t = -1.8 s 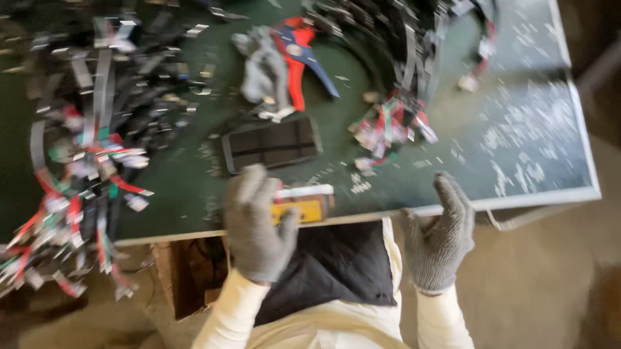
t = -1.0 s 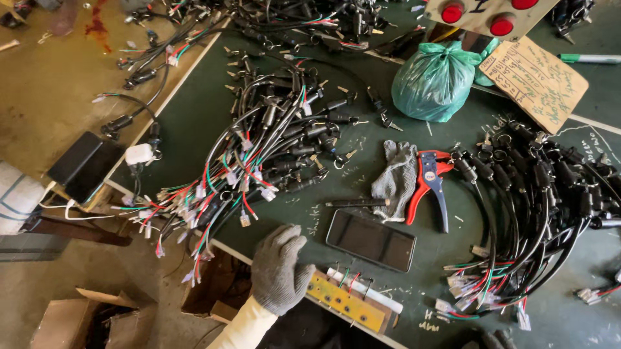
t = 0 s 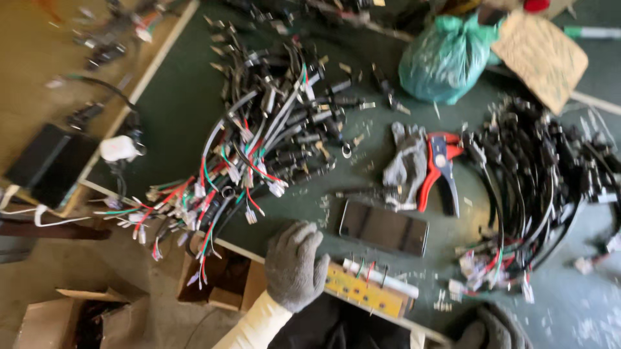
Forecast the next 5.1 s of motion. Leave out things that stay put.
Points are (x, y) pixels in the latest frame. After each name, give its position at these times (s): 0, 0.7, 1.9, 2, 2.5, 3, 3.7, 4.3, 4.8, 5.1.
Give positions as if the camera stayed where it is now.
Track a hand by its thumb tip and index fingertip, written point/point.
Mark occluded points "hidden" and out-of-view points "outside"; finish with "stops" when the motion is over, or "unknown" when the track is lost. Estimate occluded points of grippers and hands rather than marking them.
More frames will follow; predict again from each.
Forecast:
left hand: (326, 256)/(318, 234) (337, 261)/(324, 240) outside outside/(363, 348) (351, 316)/(346, 291) (383, 345)/(380, 337) outside/(395, 338) (381, 323)/(384, 319) outside/(393, 343) (392, 342)/(398, 334)
right hand: (484, 328)/(488, 319) outside/(521, 343) outside/(525, 344) outside outside/(458, 338) outside/(405, 329) outside/(414, 348) outside (394, 340)/(393, 331) (398, 340)/(400, 335)

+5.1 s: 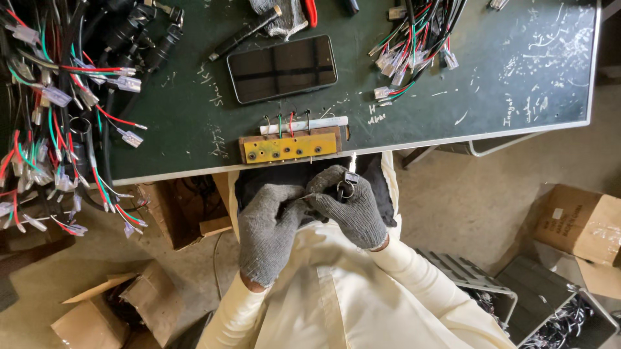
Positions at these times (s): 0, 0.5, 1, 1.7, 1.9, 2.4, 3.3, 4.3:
black key ignition switch with cable: (325, 200) (325, 199) (326, 198) (320, 197) (321, 196) (313, 201) (310, 182) (313, 176)
left hand: (298, 203)/(299, 193) (301, 200)/(300, 197) (303, 195)/(300, 196) (296, 194)/(295, 193) (295, 193)/(292, 194) (286, 185)/(286, 184) (290, 186)/(289, 185) (292, 159)/(286, 168)
right hand: (311, 196)/(312, 191) (312, 197)/(312, 191) (312, 194)/(313, 189) (305, 194)/(305, 190) (310, 191)/(308, 186) (310, 188)/(304, 180) (306, 164)/(304, 167) (306, 160)/(307, 157)

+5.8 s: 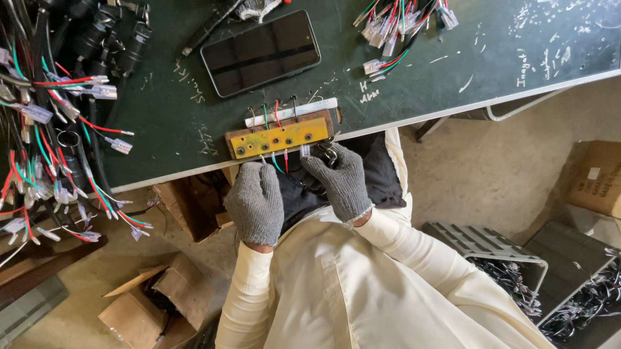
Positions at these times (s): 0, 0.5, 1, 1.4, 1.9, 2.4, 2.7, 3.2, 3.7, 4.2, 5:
black smartphone: (260, 53) (260, 53) (260, 53) (260, 53) (260, 53) (260, 53) (260, 53) (260, 53) (260, 53) (260, 53) (264, 36)
black key ignition switch with cable: (308, 178) (308, 178) (312, 185) (305, 192) (298, 192) (296, 189) (296, 206) (299, 199) (308, 225) (429, 207) (428, 3)
left hand: (268, 164)/(264, 175) (264, 156)/(260, 170) (266, 154)/(262, 162) (317, 201)/(298, 203) (304, 196)/(285, 208) (295, 199)/(280, 198) (248, 201)/(247, 190) (289, 208)/(281, 205) (312, 242)/(296, 198) (357, 204)/(351, 192) (254, 76)/(210, 37)
right hand: (305, 157)/(304, 157) (308, 159)/(307, 156) (333, 164)/(316, 165) (301, 238)/(287, 167) (292, 222)/(300, 210) (285, 226)/(294, 212) (287, 223)/(285, 213) (291, 218)/(299, 201) (301, 250)/(312, 247) (435, 150)/(411, 116) (359, 174)/(356, 148)

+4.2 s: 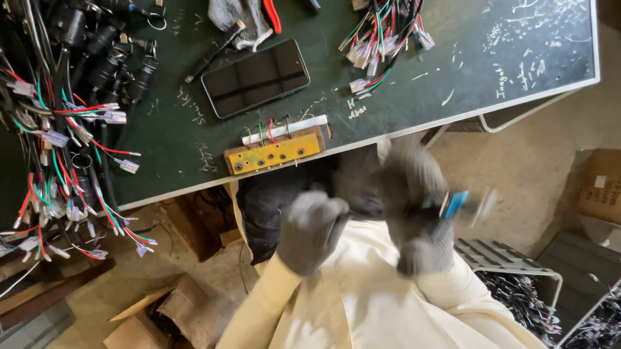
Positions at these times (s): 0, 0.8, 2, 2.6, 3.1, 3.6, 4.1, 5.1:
black smartphone: (255, 79) (261, 64) (256, 59) stops
black key ignition switch with cable: (422, 211) (406, 27) hidden hidden hidden hidden hidden hidden
black key ignition switch with cable: hidden hidden hidden outside (282, 199) (298, 238) (310, 217) (309, 226)
left hand: (355, 213)/(348, 202) (255, 99)/(215, 66) (64, 54)/(11, 66) (6, 102)/(9, 85) (241, 186)/(224, 187) (247, 194)/(229, 183) (277, 210)/(272, 203) (272, 207)/(269, 204)
right hand: (419, 155)/(397, 127) (355, 184)/(350, 159) (313, 209)/(307, 189) (301, 224)/(293, 198) (365, 188)/(353, 199) (364, 242)/(368, 266) (312, 215)/(300, 203) (318, 204)/(314, 204)

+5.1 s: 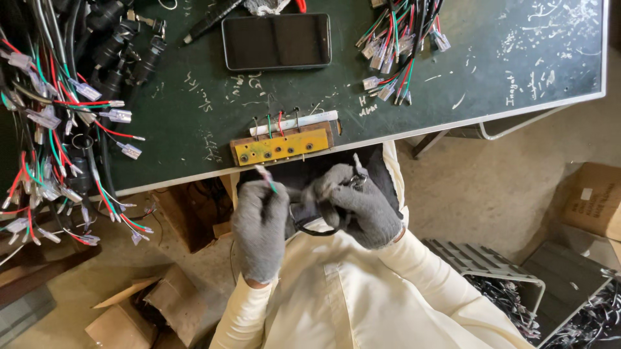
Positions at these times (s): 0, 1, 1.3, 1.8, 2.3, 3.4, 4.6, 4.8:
black key ignition switch with cable: (320, 215) (321, 199) (321, 199) (320, 199) (318, 203) (318, 204) (312, 218) (317, 212)
left hand: (283, 193)/(280, 190) (290, 205)/(290, 194) (295, 206)/(294, 201) (294, 206)/(291, 205) (290, 202)/(289, 201) (292, 204)/(290, 204) (282, 200)/(282, 190) (285, 199)/(285, 194)
right hand: (333, 193)/(327, 193) (310, 198)/(309, 191) (308, 199)/(310, 189) (310, 198)/(310, 190) (304, 204)/(306, 191) (304, 203)/(306, 195) (315, 193)/(303, 185) (318, 181)/(311, 180)

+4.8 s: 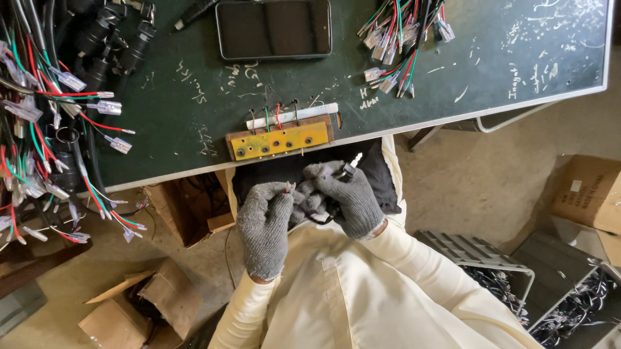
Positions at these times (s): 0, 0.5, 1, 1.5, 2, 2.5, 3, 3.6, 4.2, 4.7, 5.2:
black key ignition switch with cable: (320, 207) (315, 188) (312, 183) (312, 179) (312, 180) (310, 185) (309, 186) (310, 187) (309, 188) (307, 191) (308, 202)
left hand: (288, 193)/(288, 188) (283, 188)/(283, 182) (286, 182)/(284, 180) (288, 164)/(283, 165) (292, 175)/(289, 164) (289, 175)/(289, 168) (276, 170)/(273, 175) (276, 164)/(271, 170) (263, 168)/(260, 176) (269, 166)/(261, 172) (314, 215)/(298, 215)
right hand: (321, 175)/(314, 173) (309, 164)/(303, 173) (305, 157)/(300, 170) (304, 157)/(302, 169) (303, 157)/(300, 167) (309, 171)/(315, 162) (308, 166)/(308, 165) (306, 167)/(306, 166) (310, 166)/(308, 166) (313, 174)/(306, 173) (301, 239)/(293, 215)

